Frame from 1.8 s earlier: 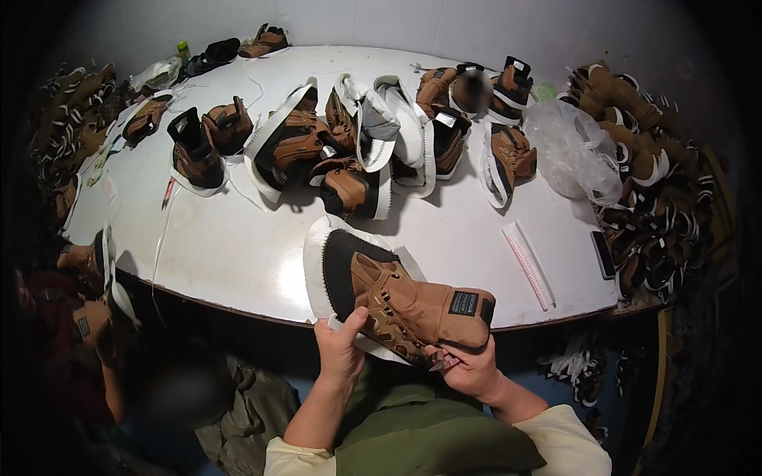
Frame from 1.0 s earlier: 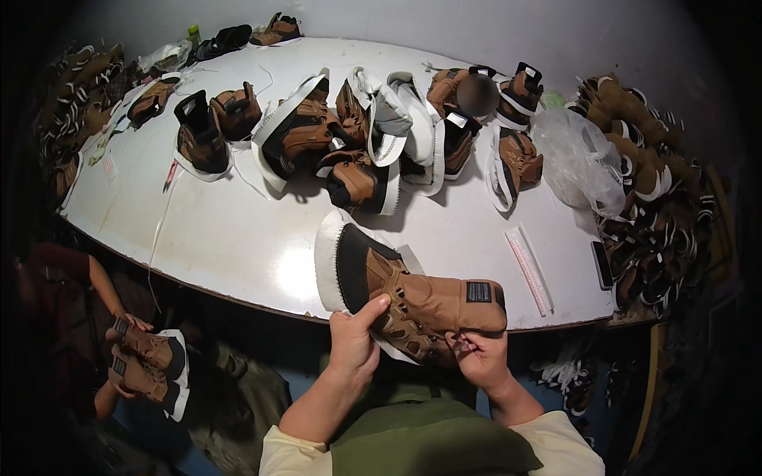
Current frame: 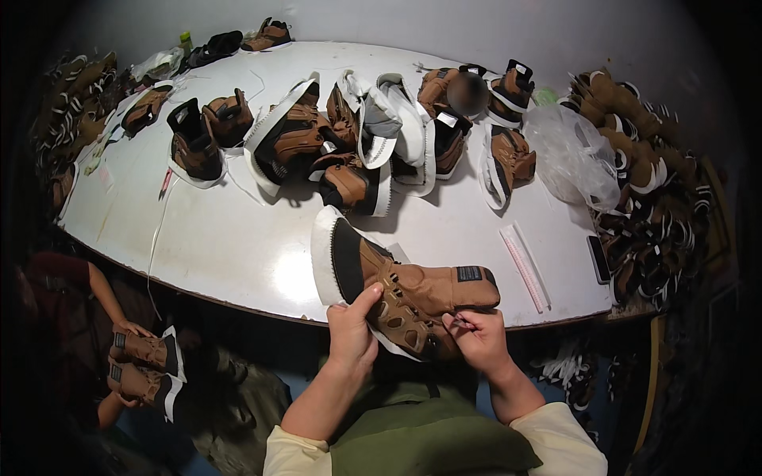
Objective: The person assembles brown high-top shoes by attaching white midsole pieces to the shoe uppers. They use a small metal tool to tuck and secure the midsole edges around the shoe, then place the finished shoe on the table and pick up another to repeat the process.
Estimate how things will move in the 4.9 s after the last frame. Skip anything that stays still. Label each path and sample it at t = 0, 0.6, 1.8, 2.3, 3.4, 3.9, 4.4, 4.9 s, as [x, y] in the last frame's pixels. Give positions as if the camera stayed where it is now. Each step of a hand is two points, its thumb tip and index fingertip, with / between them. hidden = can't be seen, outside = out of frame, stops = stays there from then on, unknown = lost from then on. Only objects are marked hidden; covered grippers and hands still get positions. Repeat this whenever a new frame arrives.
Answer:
brown high-top shoe upper with white edging: [399, 295] [398, 293] [397, 277] [443, 269] [492, 260] [495, 260] [488, 261] [476, 274]
pink-handled thread snips: [461, 321] [457, 304] [488, 301] [544, 279] [584, 260] [586, 257] [562, 227] [511, 219]
left hand: [379, 288]/[376, 272] [372, 281]/[373, 269] [342, 239]/[356, 232] [375, 218]/[396, 220] [479, 304]/[477, 291] [480, 298]/[478, 288] [424, 262]/[444, 250] [410, 263]/[435, 254]
right hand: [453, 325]/[450, 324] [444, 306]/[445, 308] [467, 314]/[456, 286] [515, 294]/[504, 262] [553, 266]/[549, 243] [554, 263]/[550, 239] [532, 251]/[520, 202] [489, 235]/[479, 207]

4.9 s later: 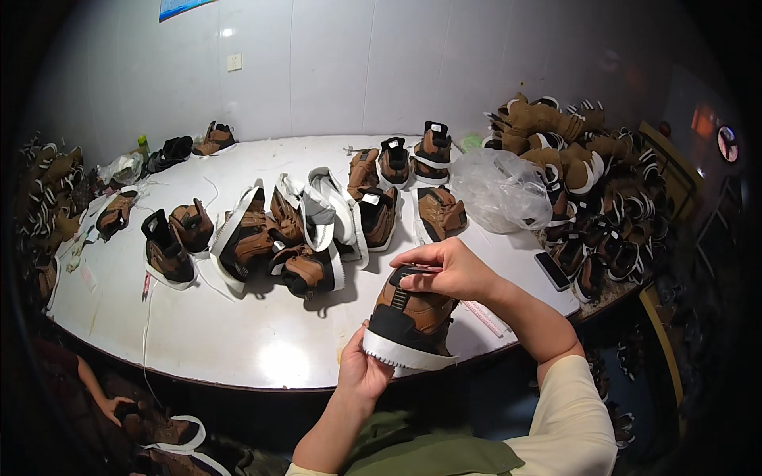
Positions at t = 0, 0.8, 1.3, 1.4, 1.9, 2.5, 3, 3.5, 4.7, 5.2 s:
brown high-top shoe upper with white edging: [411, 319] [407, 325] [405, 326] [403, 326] [395, 326] [395, 327] [397, 326] [379, 341] [336, 336] [479, 275]
pink-handled thread snips: [419, 269] [409, 276] [399, 277] [394, 276] [337, 280] [334, 287] [337, 286] [315, 306] [398, 330] [491, 302]
curled sheet of red stickers: [485, 318] [485, 318] [485, 318] [485, 318] [485, 318] [485, 318] [485, 318] [485, 318] [485, 318] [478, 301]
left hand: [359, 325]/[378, 313] [360, 328]/[382, 316] [357, 332]/[379, 322] [355, 333]/[378, 324] [347, 340]/[370, 333] [349, 345]/[370, 339] [354, 349]/[372, 342] [349, 355]/[369, 349] [356, 372]/[361, 370] [448, 338]/[451, 318]
right hand: [402, 286]/[393, 267] [394, 293]/[384, 273] [383, 297]/[374, 277] [378, 297]/[370, 278] [343, 303]/[341, 291] [343, 308]/[341, 302] [347, 308]/[342, 303] [326, 320]/[329, 319] [383, 335]/[376, 327] [517, 295]/[504, 290]

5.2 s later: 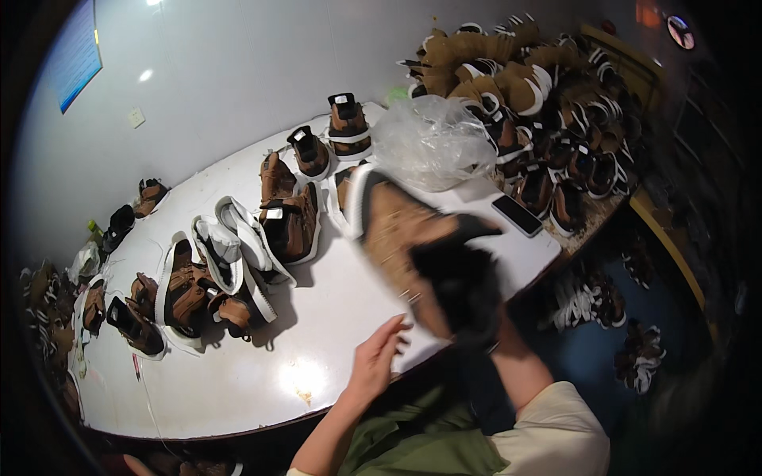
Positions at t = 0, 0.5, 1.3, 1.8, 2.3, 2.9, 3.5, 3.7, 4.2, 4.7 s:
brown high-top shoe upper with white edging: [423, 256] [463, 243] [466, 231] stops
brown high-top shoe upper with white edging: [345, 193] [345, 193] [345, 193] [374, 186] [338, 327] [308, 422] [309, 420] [309, 419] [311, 420] [302, 422]
pink-handled thread snips: [449, 281] [511, 232] [477, 276] [463, 289] [422, 233] [307, 352] [321, 345] [323, 343] [328, 339] [304, 351]
curled sheet of red stickers: [406, 304] [418, 281] [348, 262] [340, 266] stops
left hand: [397, 342]/[397, 319] [414, 310]/[422, 298] [342, 276]/[348, 260] [367, 212]/[368, 206] [249, 273]/[265, 270] [264, 390]/[272, 381] [283, 394]/[280, 389] [284, 393]/[280, 388] [291, 402]/[284, 385] [290, 401]/[287, 379]
right hand: [468, 276]/[450, 274] [492, 238]/[485, 238] [466, 268]/[452, 266] [448, 288]/[436, 286] [390, 241]/[375, 216] [293, 368]/[307, 378] [310, 361]/[312, 369] [312, 358]/[311, 366] [316, 354]/[317, 360] [292, 367]/[280, 358]

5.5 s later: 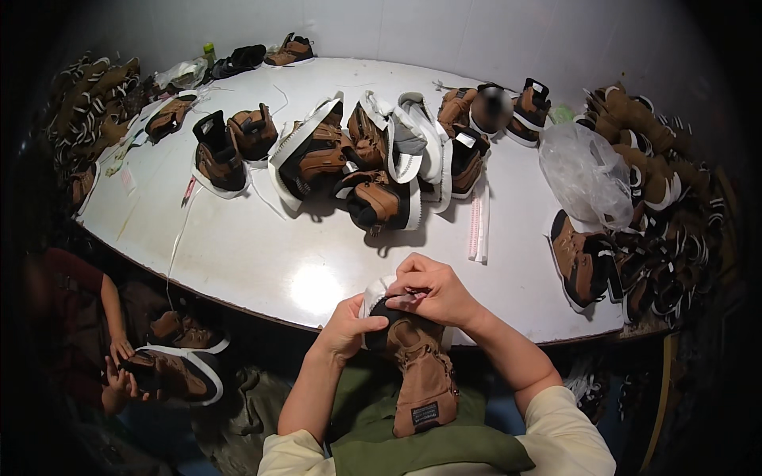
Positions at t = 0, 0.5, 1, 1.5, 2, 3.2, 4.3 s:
brown high-top shoe upper with white edging: [417, 351] [415, 351] [415, 351] [402, 352] [399, 347] [347, 350] [349, 353]
pink-handled thread snips: [407, 294] [430, 262] [417, 266] [397, 264] [393, 263] [336, 262] [338, 261]
left hand: [388, 323]/[390, 296] [386, 323]/[390, 295] [379, 317]/[382, 293] [365, 326]/[362, 305] [358, 346]/[358, 321] [302, 338]/[300, 322] [304, 336]/[304, 320]
right hand: [396, 298]/[392, 290] [412, 269]/[408, 266] [400, 280]/[405, 288] [382, 284]/[384, 288] [380, 280]/[386, 284] [324, 281]/[328, 284] [324, 282]/[327, 285]

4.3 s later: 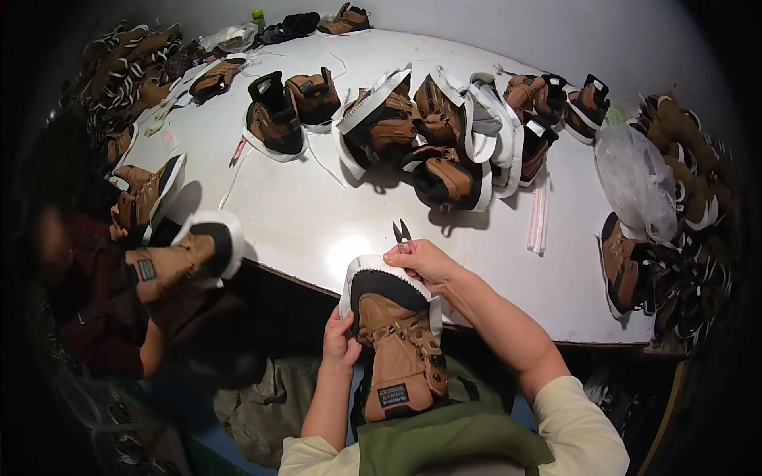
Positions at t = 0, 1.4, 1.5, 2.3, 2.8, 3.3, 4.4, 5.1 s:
brown high-top shoe upper with white edging: [395, 333] [475, 329] [470, 330] [473, 327] [517, 342] stops
pink-handled thread snips: [402, 237] [543, 282] [542, 280] [585, 263] stops
curled sheet of red stickers: [537, 214] [537, 214] [537, 214] [538, 210] [565, 215] [602, 241] [606, 252] [586, 252]
left hand: [351, 312]/[353, 294] [440, 289]/[441, 279] [437, 287]/[438, 278] [433, 282]/[439, 277] [472, 262]/[478, 235] [596, 253]/[597, 237] [598, 268]/[614, 255] [580, 269]/[595, 262]
right hand: [383, 258]/[385, 261] [515, 284]/[509, 290] [521, 279]/[514, 285] [527, 246]/[530, 229] [580, 255]/[577, 241] [631, 255]/[605, 238] [604, 267]/[595, 258] [580, 275]/[574, 261]

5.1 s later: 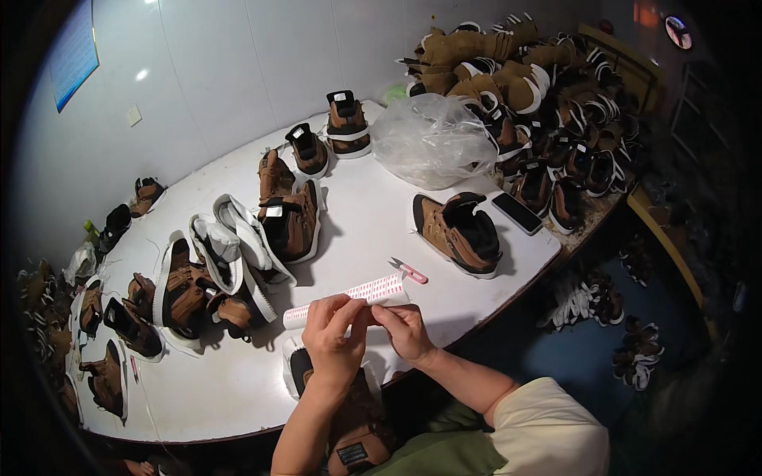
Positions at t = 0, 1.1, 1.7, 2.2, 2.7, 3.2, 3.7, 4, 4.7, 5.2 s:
brown high-top shoe upper with white edging: [354, 414] [354, 414] [354, 414] [354, 414] [354, 414] [334, 398] stops
curled sheet of red stickers: [346, 300] [338, 303] [343, 302] [337, 308] [323, 296] stops
left hand: [361, 313]/[360, 302] [362, 312]/[353, 305] [366, 312]/[359, 307] [365, 317]/[358, 312] [294, 365]/[290, 364] [305, 367]/[301, 369] [302, 359]/[298, 360] [302, 356]/[298, 356] [305, 358]/[301, 358] [305, 357]/[296, 339]
right hand: [374, 311]/[358, 305] [374, 310]/[356, 309] [381, 308]/[363, 310] [384, 306]/[367, 306] [358, 309]/[348, 311] [323, 360]/[310, 347] stops

